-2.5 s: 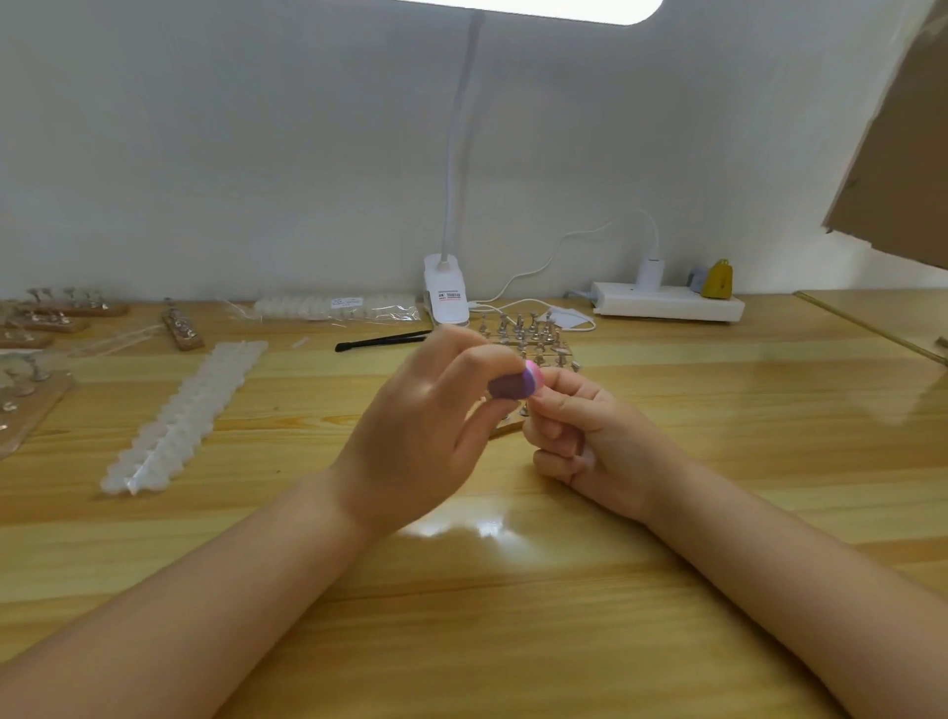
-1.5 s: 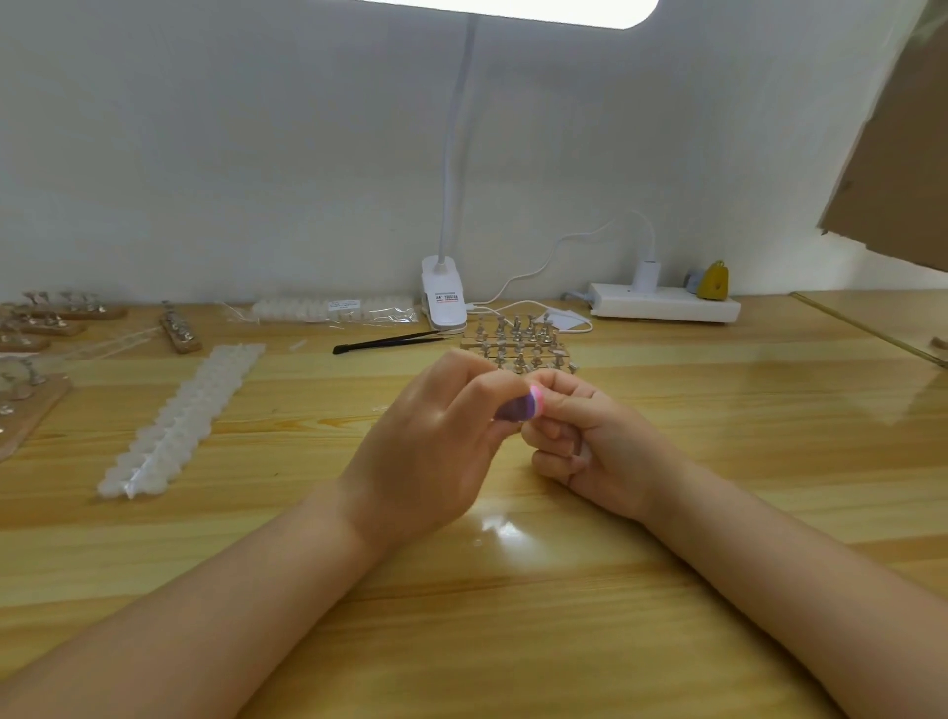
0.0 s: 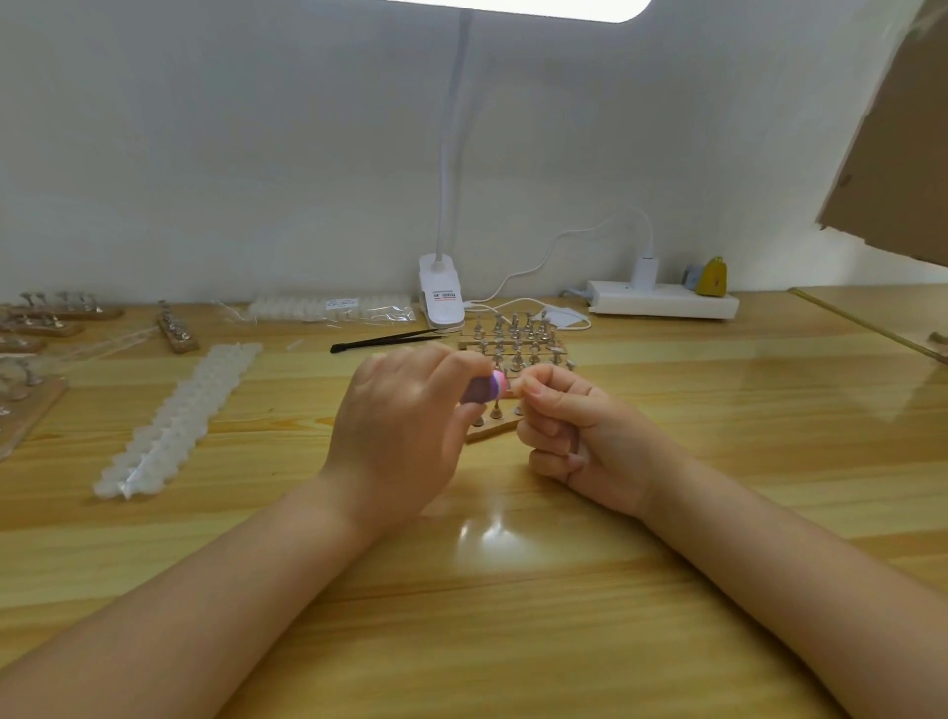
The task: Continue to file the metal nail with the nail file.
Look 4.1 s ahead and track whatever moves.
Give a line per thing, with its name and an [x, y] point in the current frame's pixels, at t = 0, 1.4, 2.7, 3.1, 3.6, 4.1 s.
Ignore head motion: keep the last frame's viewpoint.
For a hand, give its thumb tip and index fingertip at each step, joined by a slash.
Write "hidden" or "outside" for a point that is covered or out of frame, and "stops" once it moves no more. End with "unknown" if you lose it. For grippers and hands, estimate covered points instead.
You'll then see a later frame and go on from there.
purple and pink nail buffer: [483, 388] [500, 397] [488, 397] [489, 386] [507, 388] [489, 379]
left hand: [480, 403]/[489, 368] [489, 415]/[488, 385] [480, 415]/[493, 384] [488, 405]/[491, 371] [502, 406]/[517, 367] [482, 392]/[492, 359]

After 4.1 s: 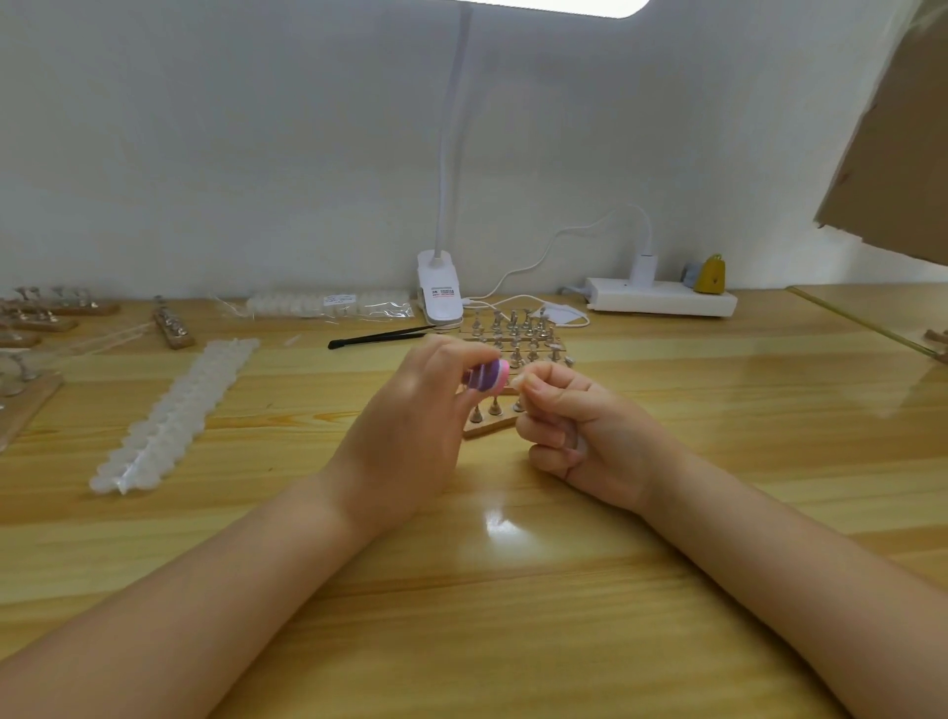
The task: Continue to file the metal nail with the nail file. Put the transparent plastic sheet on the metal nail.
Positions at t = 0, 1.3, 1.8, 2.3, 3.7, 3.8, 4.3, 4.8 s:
purple and pink nail buffer: [487, 375] [468, 397] [484, 465] stops
clear false nail tip: [517, 379] [521, 388] [507, 396] [500, 399] [492, 390] [493, 391] [493, 398] [495, 403]
left hand: [481, 388]/[490, 356] [463, 417]/[475, 387] [511, 409]/[497, 398] [503, 418]/[499, 396] [502, 398]/[487, 381] [503, 403]/[490, 384] [502, 411]/[493, 388] [506, 415]/[497, 394]
right hand: [522, 389]/[520, 388] [519, 392]/[526, 401] [511, 388]/[512, 410] [508, 391]/[509, 411] [506, 405]/[499, 403] stops

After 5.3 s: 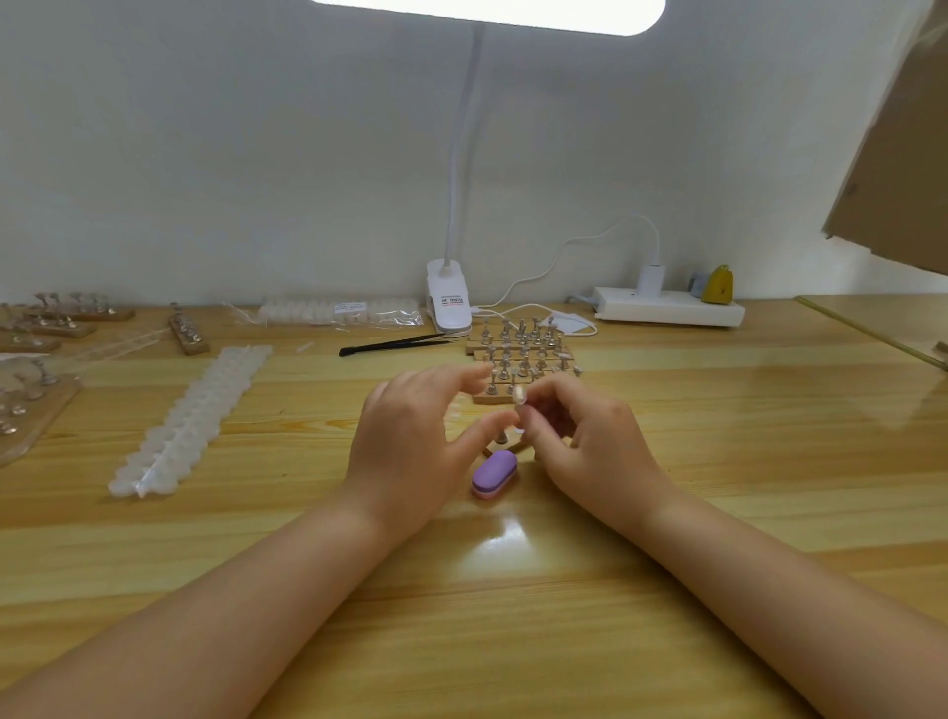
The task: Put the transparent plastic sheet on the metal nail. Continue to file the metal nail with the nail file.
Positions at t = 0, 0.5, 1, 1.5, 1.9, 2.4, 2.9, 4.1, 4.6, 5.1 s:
purple and pink nail buffer: [495, 473] [495, 473] [495, 473] [495, 473] [495, 473] [495, 473] [495, 473] [495, 473] [475, 431] [485, 398]
clear plastic strip of nail tips: [459, 411] [459, 411] [459, 411] [438, 393] [487, 339] [500, 349] [513, 351] [439, 398] hidden hidden
clear false nail tip: hidden hidden hidden hidden hidden hidden hidden [501, 436] [527, 386] [511, 396]
left hand: [514, 403]/[493, 367] [449, 411]/[408, 406] [425, 401]/[413, 377] [421, 405]/[404, 358] [473, 381]/[477, 361] [495, 393]/[493, 384] [503, 389]/[520, 387] [428, 388]/[419, 376] [485, 427]/[478, 414] [481, 411]/[484, 386]
right hand: [520, 411]/[515, 411] [521, 416]/[514, 414] [518, 408]/[514, 394] [519, 413]/[511, 389] [505, 385]/[497, 389] [502, 396]/[503, 400] [506, 395]/[501, 396] [499, 440]/[496, 443] [525, 393]/[527, 396] [515, 403]/[518, 405]

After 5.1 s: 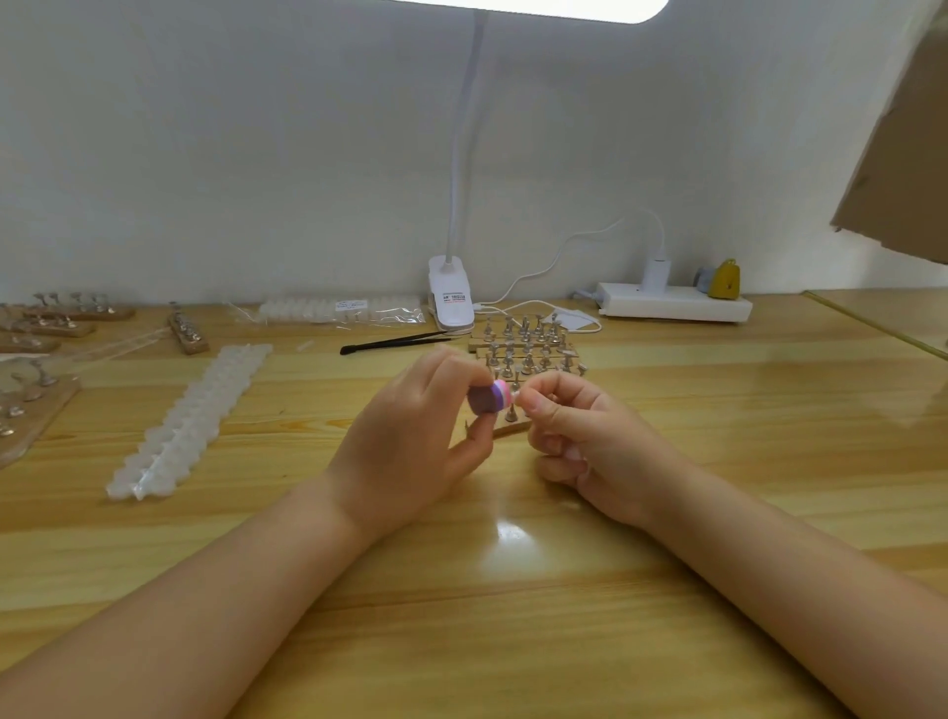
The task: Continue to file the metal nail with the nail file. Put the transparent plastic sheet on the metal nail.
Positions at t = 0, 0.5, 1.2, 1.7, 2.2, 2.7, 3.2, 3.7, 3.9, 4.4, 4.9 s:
purple and pink nail buffer: [489, 397] [515, 404] [486, 390] [523, 400] [499, 397] [517, 411] [505, 423] [494, 465] stops
clear false nail tip: [515, 394] [515, 395] [513, 396] [520, 395] [526, 393] [530, 391] [535, 389] [517, 405] [509, 409] [483, 408] [492, 416]
left hand: [485, 411]/[487, 384] [502, 417]/[514, 387] [489, 397]/[482, 371] [521, 410]/[524, 379] [500, 403]/[492, 382] [510, 423]/[513, 397] [509, 428]/[507, 410] [518, 423]/[521, 403] [521, 427]/[518, 407] [484, 404]/[474, 399] [497, 417]/[490, 408]
right hand: [519, 402]/[523, 404] [521, 401]/[525, 404] [527, 398]/[530, 399] [530, 398]/[531, 403] [526, 401]/[526, 402] [529, 404]/[531, 404] [534, 393]/[538, 395] [518, 408]/[507, 427] [513, 409]/[510, 429] [526, 399]/[526, 427] [503, 429]/[495, 420]

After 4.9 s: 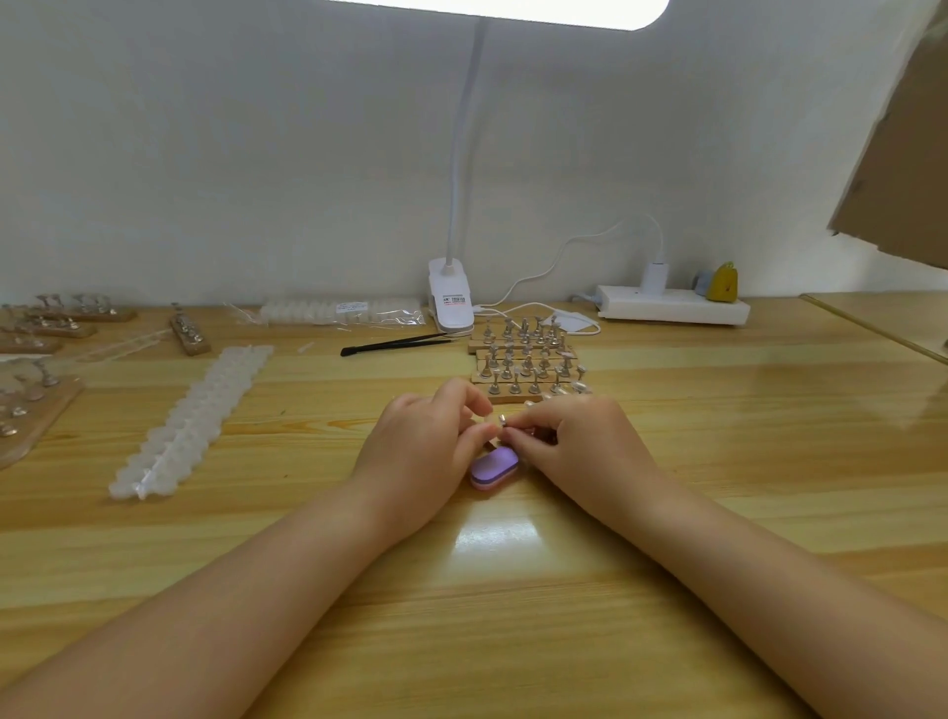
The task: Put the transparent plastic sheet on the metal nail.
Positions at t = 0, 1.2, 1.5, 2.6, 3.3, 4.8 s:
purple and pink nail buffer: [493, 467] [493, 467] [493, 467] [493, 467] [486, 446] [469, 434]
wooden nail stand board: [493, 442] [493, 442] [493, 442] [493, 442] [548, 424] [563, 424]
small metal nail holder: [517, 413] [517, 413] [517, 413] [517, 413] [517, 413] [560, 396]
small metal nail holder: [502, 427] [510, 418] [516, 417] [515, 423] [516, 420] [522, 408]
clear false nail tip: [529, 400] [529, 400] [529, 400] [529, 400] [529, 400] [548, 390]
clear false nail tip: [492, 417] [507, 408] [512, 408] [516, 411] [516, 405] [522, 393]
left hand: [497, 418]/[489, 409] [509, 422]/[507, 405] [511, 419]/[508, 398] [472, 423]/[496, 398] [506, 442]/[509, 398] [487, 432]/[486, 401]
right hand: [502, 429]/[494, 420] [517, 419]/[508, 413] [518, 415]/[511, 411] [510, 422]/[505, 424] [591, 429]/[586, 399] [595, 445]/[612, 435]

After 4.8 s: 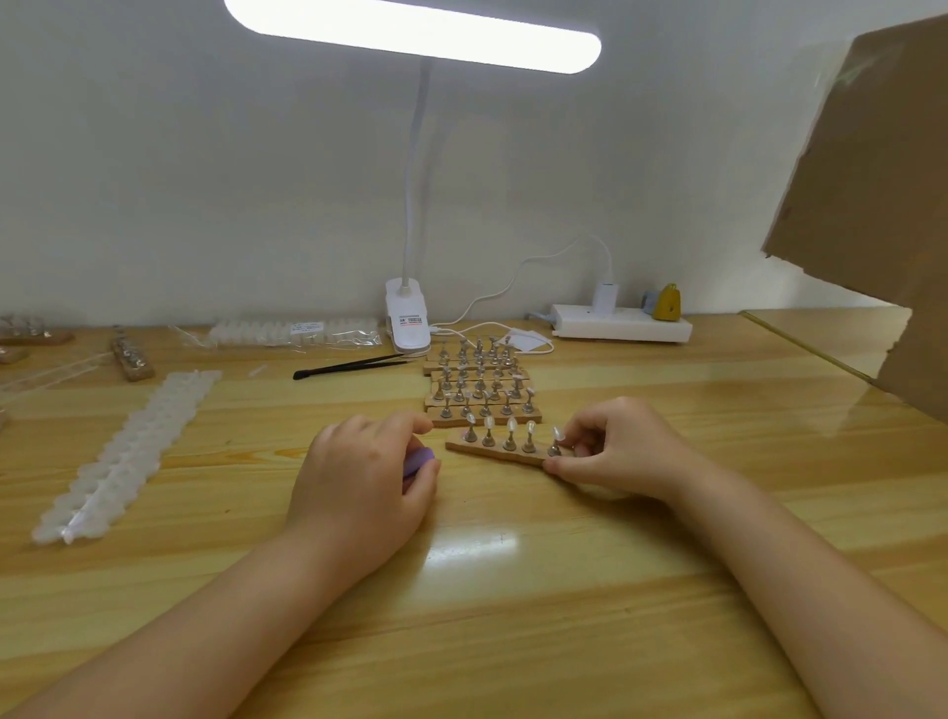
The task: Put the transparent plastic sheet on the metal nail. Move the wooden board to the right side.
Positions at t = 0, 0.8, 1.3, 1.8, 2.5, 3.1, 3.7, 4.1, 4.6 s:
purple and pink nail buffer: [418, 463] [429, 464] [635, 434] [645, 449] [649, 442] [534, 445] [546, 436] [591, 410] [604, 406]
wooden nail stand board: [508, 451] [561, 411] [895, 360] [869, 357] [877, 347] [877, 347] [877, 347] hidden hidden
clear plastic strip of nail tips: hidden hidden [339, 488] [339, 488] [339, 488] [407, 439] [416, 374] [421, 383] [463, 381]
small metal nail holder: [489, 436] [539, 400] hidden hidden hidden hidden hidden hidden hidden
small metal nail holder: [471, 433] [521, 394] hidden hidden hidden hidden hidden hidden hidden
clear false nail tip: [489, 421] [537, 388] hidden hidden hidden hidden hidden hidden hidden
clear false nail tip: [471, 418] [520, 382] hidden hidden hidden hidden hidden hidden hidden
left hand: [437, 457]/[437, 426] [446, 471]/[446, 441] [645, 415]/[642, 403] [644, 450]/[634, 465] [654, 426]/[650, 417] [427, 424]/[375, 423] [445, 370]/[417, 356] [421, 382]/[426, 346] [462, 394]/[460, 361]
right hand: [543, 465]/[560, 456] [596, 432]/[611, 425] [871, 377]/[904, 409] [815, 373]/[864, 404] [796, 360]/[806, 356] [507, 432]/[535, 432] [518, 432]/[536, 427] [566, 407]/[589, 396] [484, 396]/[481, 406]

